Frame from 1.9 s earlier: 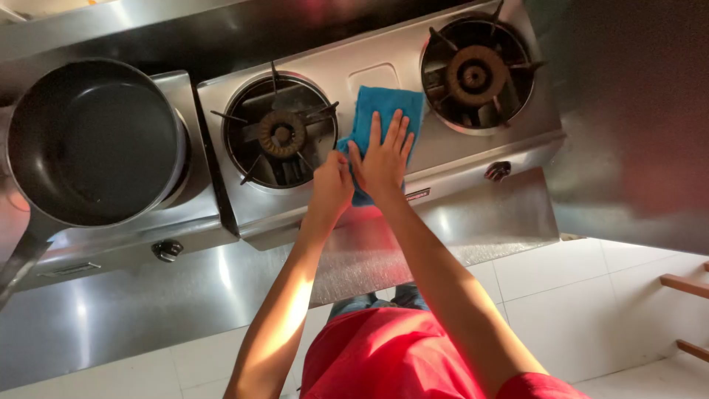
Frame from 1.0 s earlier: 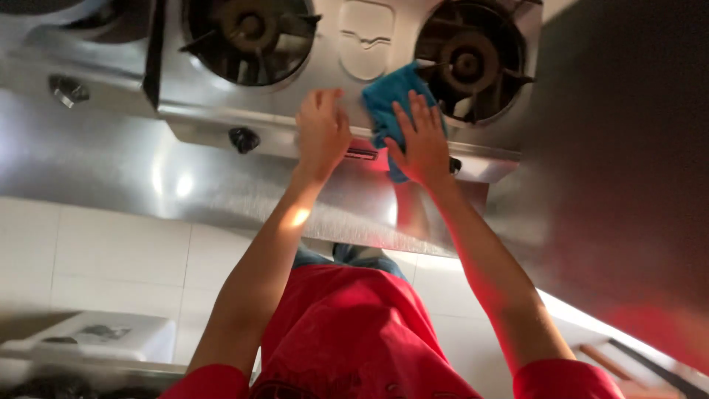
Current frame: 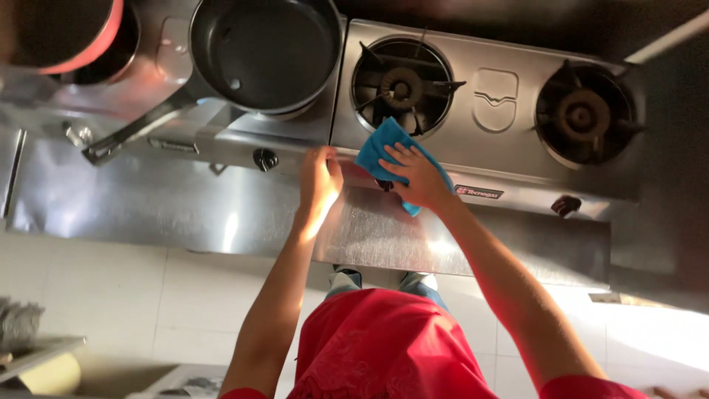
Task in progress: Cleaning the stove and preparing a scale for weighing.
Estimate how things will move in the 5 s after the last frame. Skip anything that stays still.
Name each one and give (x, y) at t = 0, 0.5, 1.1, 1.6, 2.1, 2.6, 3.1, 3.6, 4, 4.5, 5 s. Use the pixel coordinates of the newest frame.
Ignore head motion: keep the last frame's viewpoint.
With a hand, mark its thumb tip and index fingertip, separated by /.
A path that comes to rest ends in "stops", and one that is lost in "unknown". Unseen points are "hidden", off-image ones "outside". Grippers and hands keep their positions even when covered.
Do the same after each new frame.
blue cleaning cloth: (399, 161) (436, 161) (581, 200) (623, 194) (607, 184) (482, 173) (396, 166) (420, 168) (442, 161) (401, 168) (398, 172)
left hand: (331, 159)/(333, 152) (408, 152)/(413, 144) (591, 177)/(598, 171) (592, 191)/(596, 182) (566, 181)/(569, 178) (442, 167)/(444, 160) (330, 148)/(331, 142) (342, 140)/(344, 130) (346, 146)/(349, 135) (351, 131)/(354, 128) (354, 135)/(354, 132)
right hand: (396, 186)/(379, 162) (430, 190)/(426, 161) (577, 209)/(585, 188) (619, 214)/(625, 190) (599, 211)/(598, 193) (471, 185)/(474, 161) (391, 168)/(388, 156) (434, 166)/(426, 154) (442, 152)/(443, 126) (395, 178)/(395, 151) (399, 169)/(394, 150)

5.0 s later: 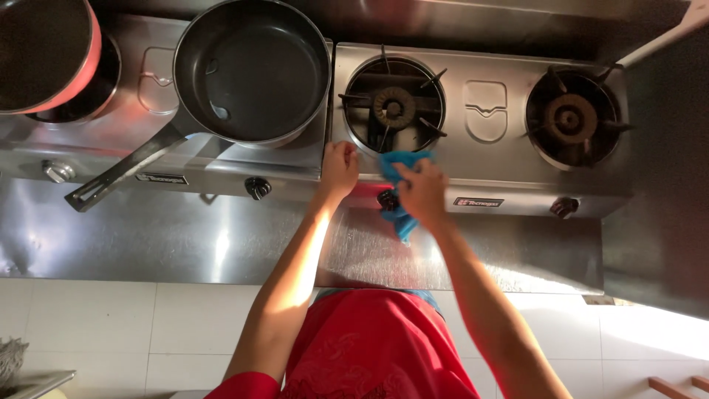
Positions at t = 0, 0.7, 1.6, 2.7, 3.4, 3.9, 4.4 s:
blue cleaning cloth: (401, 186) (443, 183) (494, 193) (452, 240) (490, 257) (503, 248) (503, 243)
left hand: (354, 152)/(353, 149) (434, 156)/(432, 153) (482, 194)/(498, 178) (432, 256)/(431, 253) (443, 237)/(442, 228) (458, 269)/(451, 246) (498, 244)/(483, 220)
right hand: (403, 183)/(395, 165) (446, 178)/(442, 163) (495, 201)/(494, 178) (421, 275)/(428, 238) (548, 269)/(548, 258) (535, 297)/(541, 271) (517, 244)/(554, 229)

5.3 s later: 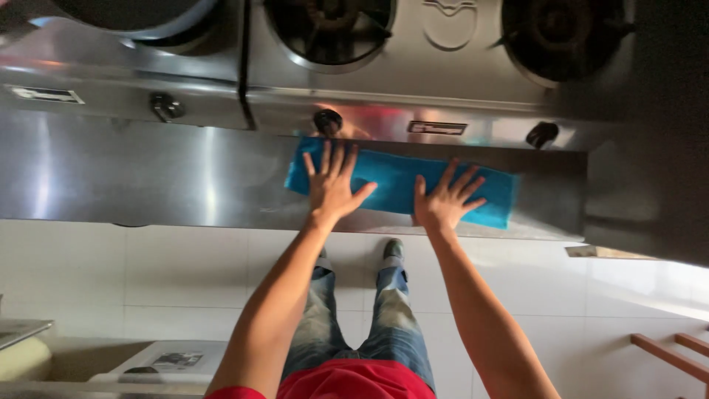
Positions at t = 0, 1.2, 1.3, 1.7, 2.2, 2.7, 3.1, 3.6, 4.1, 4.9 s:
blue cleaning cloth: (397, 184) (502, 205) (507, 200) (501, 174) (429, 180) (281, 202) (252, 170) (249, 149) (191, 195) (160, 146)
left hand: (374, 184)/(354, 146) (501, 212)/(486, 173) (508, 204)/(494, 164) (492, 193)/(483, 162) (400, 198)/(384, 163) (244, 216)/(221, 180) (219, 184)/(194, 148) (212, 164)/(188, 125) (150, 216)/(131, 175) (114, 155)/(98, 118)
right hand: (419, 177)/(458, 159) (517, 212)/(542, 188) (519, 207)/(545, 183) (532, 165)/(557, 145) (445, 183)/(493, 160) (292, 200)/(340, 171) (268, 167)/(315, 138) (270, 150)/(315, 130) (213, 197)/(258, 171) (183, 144)/(230, 122)

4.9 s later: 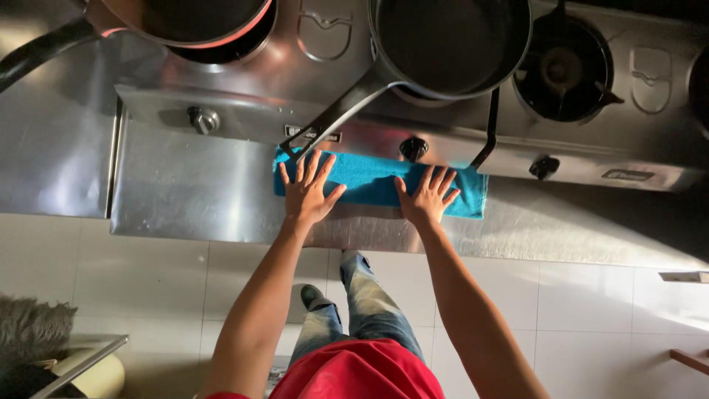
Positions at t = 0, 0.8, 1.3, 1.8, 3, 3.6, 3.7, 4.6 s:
blue cleaning cloth: (379, 182) (294, 223) (270, 206) (271, 161) (168, 206) (165, 153) (163, 152) (177, 158)
left hand: (343, 189)/(334, 156) (259, 230)/(247, 198) (240, 211)/(228, 177) (242, 161)/(228, 135) (140, 212)/(127, 175) (134, 165)/(118, 129) (133, 163)/(117, 126) (278, 108)/(285, 111)
right hand: (396, 180)/(436, 161) (319, 217)/(361, 196) (299, 203)/(343, 183) (301, 152)/(341, 139) (207, 205)/(250, 185) (198, 157)/(243, 134) (197, 156)/(243, 133) (366, 137)/(352, 126)

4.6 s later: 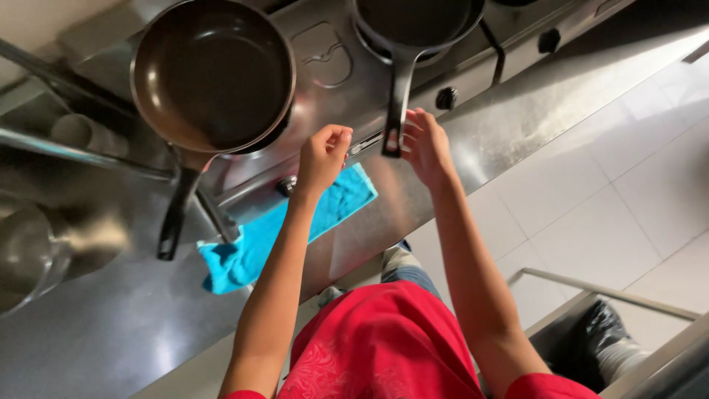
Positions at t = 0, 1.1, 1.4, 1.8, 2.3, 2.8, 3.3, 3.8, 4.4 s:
black frying pan: (418, 17) outside (529, 34) (646, 177) outside outside outside outside outside
left hand: (350, 137)/(353, 137) (411, 89)/(410, 103) (442, 114)/(439, 131) (506, 200)/(489, 206) (645, 313)/(600, 283) outside/(705, 367) outside outside outside
right hand: (421, 113)/(400, 115) (426, 86)/(430, 87) (454, 111)/(448, 121) (529, 191)/(507, 192) (663, 324)/(618, 304) outside outside outside outside

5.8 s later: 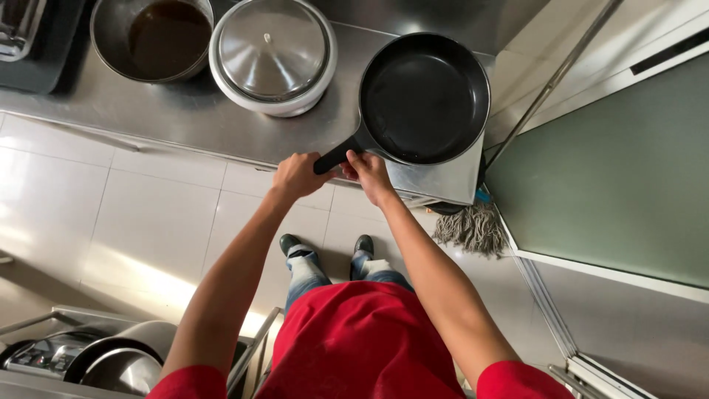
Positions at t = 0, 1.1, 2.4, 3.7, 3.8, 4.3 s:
left hand: (335, 173)/(316, 170) (330, 162)/(319, 141) outside outside outside outside
right hand: (350, 150)/(344, 162) (368, 141)/(371, 145) outside outside outside outside

